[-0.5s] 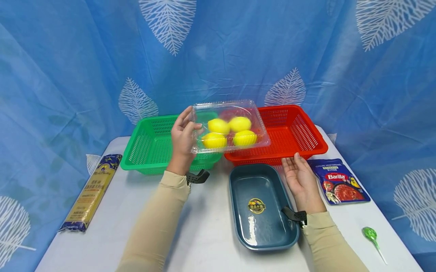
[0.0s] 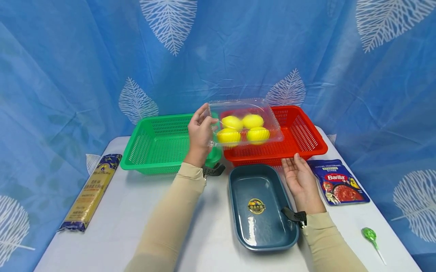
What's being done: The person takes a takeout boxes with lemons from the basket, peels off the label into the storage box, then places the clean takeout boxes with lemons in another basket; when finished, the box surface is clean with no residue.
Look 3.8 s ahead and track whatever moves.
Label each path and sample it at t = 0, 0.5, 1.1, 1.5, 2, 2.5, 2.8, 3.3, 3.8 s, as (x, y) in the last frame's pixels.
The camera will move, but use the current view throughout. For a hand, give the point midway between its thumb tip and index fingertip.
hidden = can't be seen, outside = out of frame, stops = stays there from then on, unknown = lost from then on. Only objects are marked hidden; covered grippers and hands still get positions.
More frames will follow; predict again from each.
clear plastic box of lemons: (244, 124) (259, 121) (266, 124) (267, 127) (267, 132) (266, 135) (266, 135) (266, 136) (269, 138)
left hand: (212, 110) (229, 106) (238, 107) (242, 109) (246, 113) (246, 117) (246, 118) (247, 121) (247, 128)

